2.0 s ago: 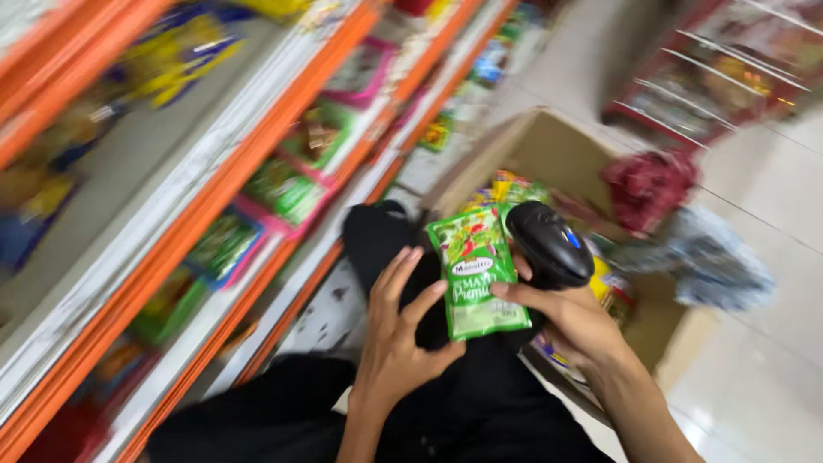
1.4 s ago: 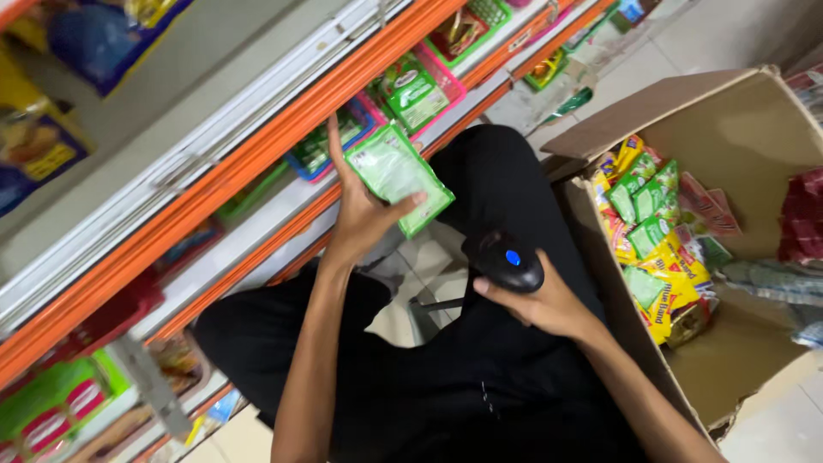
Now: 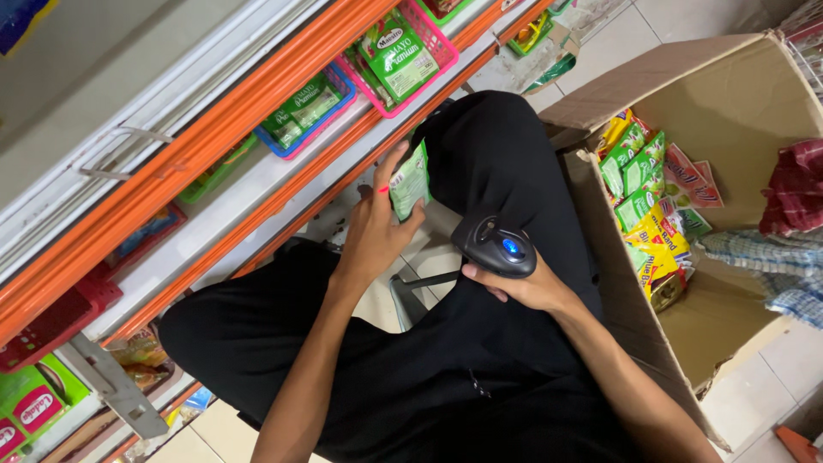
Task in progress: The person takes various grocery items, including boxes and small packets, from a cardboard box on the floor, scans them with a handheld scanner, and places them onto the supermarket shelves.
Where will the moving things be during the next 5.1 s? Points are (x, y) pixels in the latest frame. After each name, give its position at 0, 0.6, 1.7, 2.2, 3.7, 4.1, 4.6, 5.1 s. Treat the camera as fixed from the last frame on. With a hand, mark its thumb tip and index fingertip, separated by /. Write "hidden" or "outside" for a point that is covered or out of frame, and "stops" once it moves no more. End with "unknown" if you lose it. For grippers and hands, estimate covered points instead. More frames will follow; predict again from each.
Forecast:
black handheld barcode scanner: (496, 246) (478, 238) (474, 230) (474, 226) (505, 220) (501, 54) (402, 36) (405, 39)
green mayonnaise packet: (410, 181) (434, 205) (435, 190) (443, 183) (444, 191) (410, 64) (387, 68) (387, 73)
left hand: (423, 205)/(396, 143) (414, 185)/(436, 171) (411, 182)/(425, 151) (427, 194)/(438, 165) (435, 199)/(447, 171) (433, 162)/(472, 117) (435, 147)/(430, 98) (441, 145)/(439, 117)
right hand: (466, 271)/(476, 271) (455, 266)/(467, 268) (448, 256)/(457, 256) (449, 250)/(459, 261) (471, 231)/(456, 231) (447, 91)/(471, 70) (382, 50)/outside (395, 60)/(405, 33)

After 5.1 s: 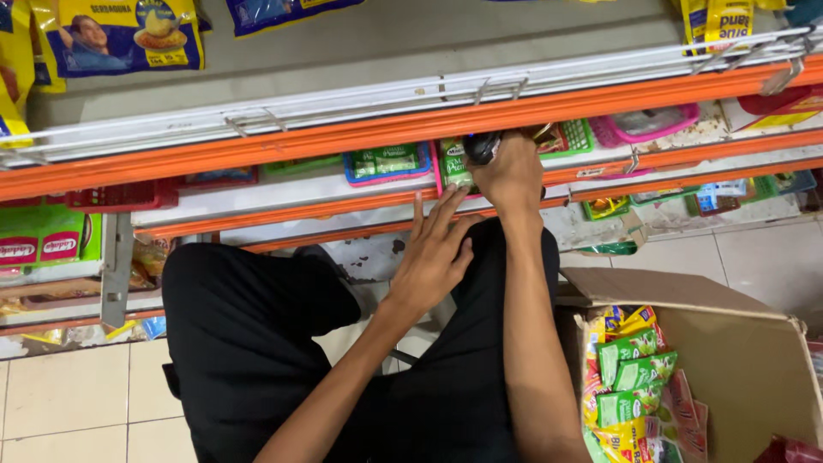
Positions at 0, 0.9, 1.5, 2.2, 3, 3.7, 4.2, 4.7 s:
black handheld barcode scanner: (482, 147) (677, 375) (684, 422) (533, 344) (494, 323) (487, 328) stops
green mayonnaise packet: (457, 163) (492, 155) stops
green mayonnaise packet: hidden hidden (651, 405) (473, 238) (441, 221) (440, 227) stops
left hand: (469, 242)/(478, 219) (629, 379)/(639, 375) (623, 378)/(629, 372) (470, 240)/(473, 206) (454, 243)/(445, 208) (458, 263)/(456, 227) (463, 275)/(457, 229) (463, 282)/(455, 235)
right hand: (467, 158)/(485, 142) (650, 383)/(676, 384) (644, 416)/(664, 419) (497, 353)/(505, 370) (472, 341)/(479, 334) (464, 348)/(475, 350) (461, 347)/(474, 349) (465, 341)/(477, 349)

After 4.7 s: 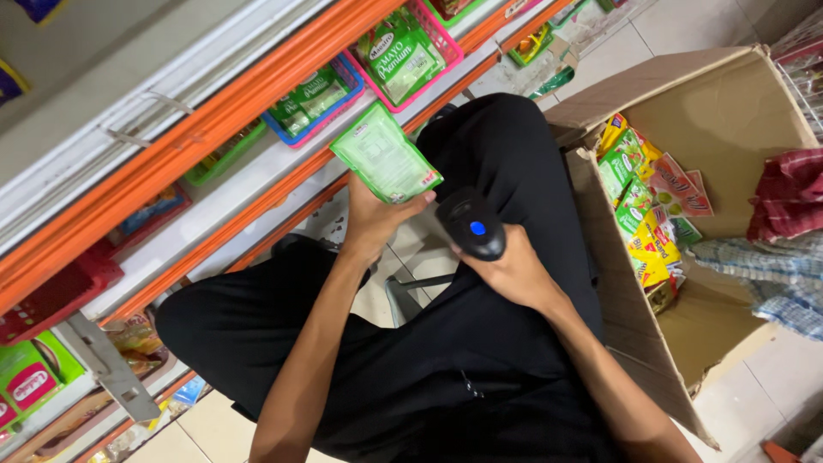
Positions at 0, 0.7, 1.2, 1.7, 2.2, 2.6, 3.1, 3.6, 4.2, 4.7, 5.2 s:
black handheld barcode scanner: (471, 224) (456, 105) (465, 77) (455, 75) (526, 77) (634, 219) (685, 234) (623, 197) (749, 196) (503, 271) (538, 279)
green mayonnaise packet: (386, 156) (410, 106) (412, 64) (415, 47) (409, 56) stops
green mayonnaise packet: hidden hidden hidden hidden hidden hidden hidden hidden (589, 162) (396, 186) (362, 191)
left hand: (430, 195)/(402, 155) (398, 95)/(400, 79) (407, 68)/(387, 37) (412, 83)/(398, 21) (435, 99)/(430, 64) (426, 113)/(433, 79) (580, 118)/(587, 93) (662, 225)/(671, 218) (617, 176)/(546, 111) (421, 207)/(375, 159) (398, 223)/(333, 158)
right hand: (457, 248)/(471, 251) (432, 136)/(436, 102) (438, 94)/(449, 82) (425, 97)/(425, 72) (482, 97)/(486, 89) (582, 235)/(584, 232) (669, 259)/(676, 250) (601, 213)/(611, 211) (698, 208)/(705, 203) (488, 311)/(514, 316) (514, 322)/(552, 330)

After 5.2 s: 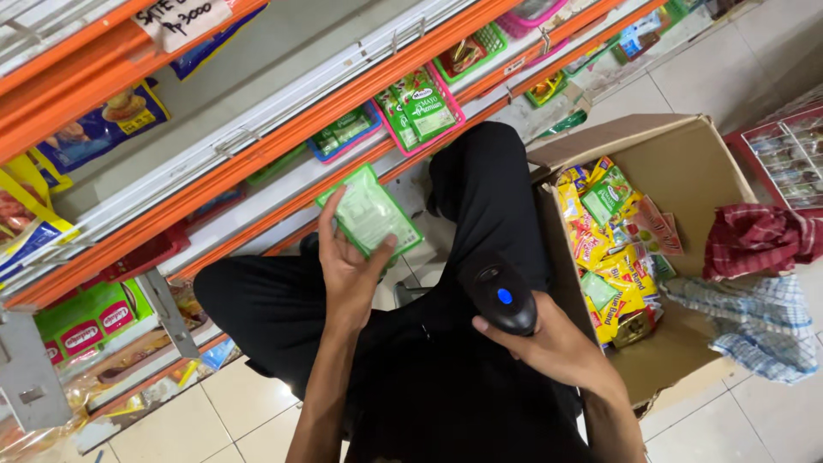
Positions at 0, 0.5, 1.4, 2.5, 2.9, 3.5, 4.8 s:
black handheld barcode scanner: (499, 293) (467, 293) (479, 147) (428, 114) (662, 205) (596, 223) (588, 259)
green mayonnaise packet: (369, 213) (387, 212) (426, 160) (395, 119) (423, 102) stops
green mayonnaise packet: (606, 195) (606, 195) (606, 195) (606, 195) (606, 195) (606, 195) (495, 230)
left hand: (393, 240)/(348, 188) (417, 255)/(353, 181) (412, 171)/(395, 140) (427, 169)/(402, 124) (547, 174)/(555, 134) (603, 265)/(614, 258) (541, 225)/(535, 214)
right hand: (477, 325)/(506, 335) (449, 328)/(478, 334) (435, 181)/(446, 151) (417, 129)/(426, 117) (617, 202)/(598, 200) (588, 243)/(604, 222) (558, 254)/(567, 257)

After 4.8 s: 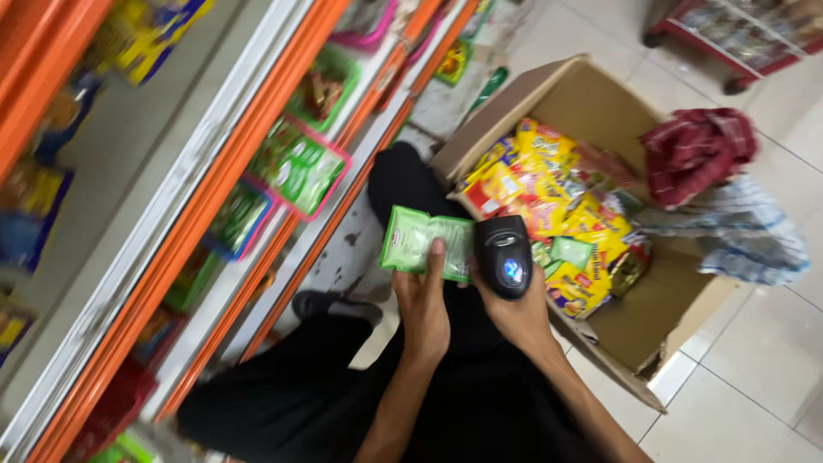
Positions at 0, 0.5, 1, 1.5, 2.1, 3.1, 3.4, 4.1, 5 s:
black handheld barcode scanner: (504, 256) (428, 298) (391, 336) (398, 336) (402, 352) (416, 287) (371, 266) (325, 157) (318, 162)
green mayonnaise packet: (427, 244) (304, 310) (300, 315) (309, 321) (314, 323) (343, 325) (341, 289) (286, 137) (294, 145)
left hand: (439, 249)/(437, 232) (338, 315)/(309, 297) (337, 327)/(307, 308) (345, 329)/(323, 311) (351, 326)/(332, 317) (344, 328)/(326, 298) (327, 281)/(277, 259) (295, 167)/(270, 132) (291, 155)/(263, 128)
right hand: (475, 264)/(484, 262) (421, 311)/(427, 298) (405, 361)/(413, 349) (402, 364)/(415, 351) (416, 378)/(422, 364) (386, 319)/(386, 306) (356, 295)/(359, 261) (317, 179)/(318, 167) (312, 177)/(311, 157)

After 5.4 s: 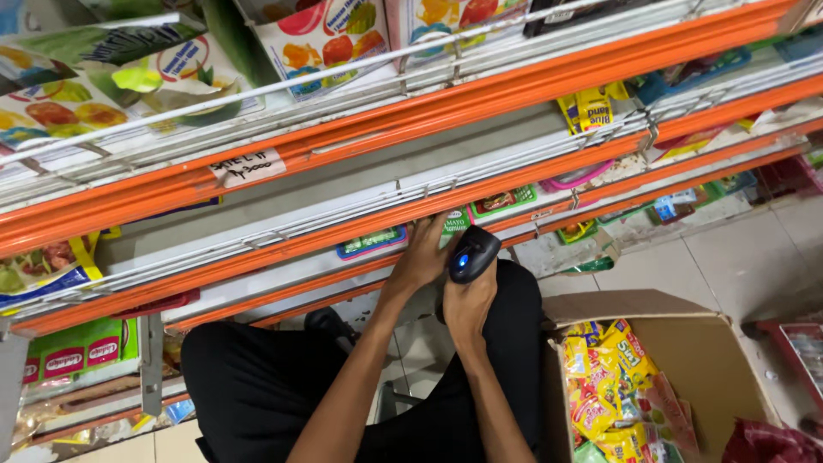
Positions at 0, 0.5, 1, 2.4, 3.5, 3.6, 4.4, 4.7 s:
black handheld barcode scanner: (472, 253) (462, 249) (485, 261) (625, 428) (522, 414) (518, 383) (462, 274) (452, 271)
green mayonnaise packet: (451, 228) (448, 216) (446, 220) (435, 191) stops
small green mayonnaise sachet: outside outside outside hidden (445, 404) (445, 375) (416, 284) (401, 288)
blue plastic basket of green sachets: (372, 240) (372, 240) (372, 240) (372, 240) (372, 240) (366, 206) (368, 239) (367, 238)
left hand: (460, 235)/(452, 202) (463, 250)/(451, 197) (462, 260)/(462, 220) (630, 421)/(645, 412) (402, 223)/(395, 203) (378, 227)/(368, 201) (383, 295)/(382, 276) (405, 321)/(384, 277)
right hand: (456, 258)/(468, 241) (458, 263)/(463, 242) (469, 262)/(481, 254) (609, 450)/(618, 433) (454, 409)/(475, 398) (456, 383)/(479, 373) (429, 288)/(445, 283) (416, 291)/(437, 287)

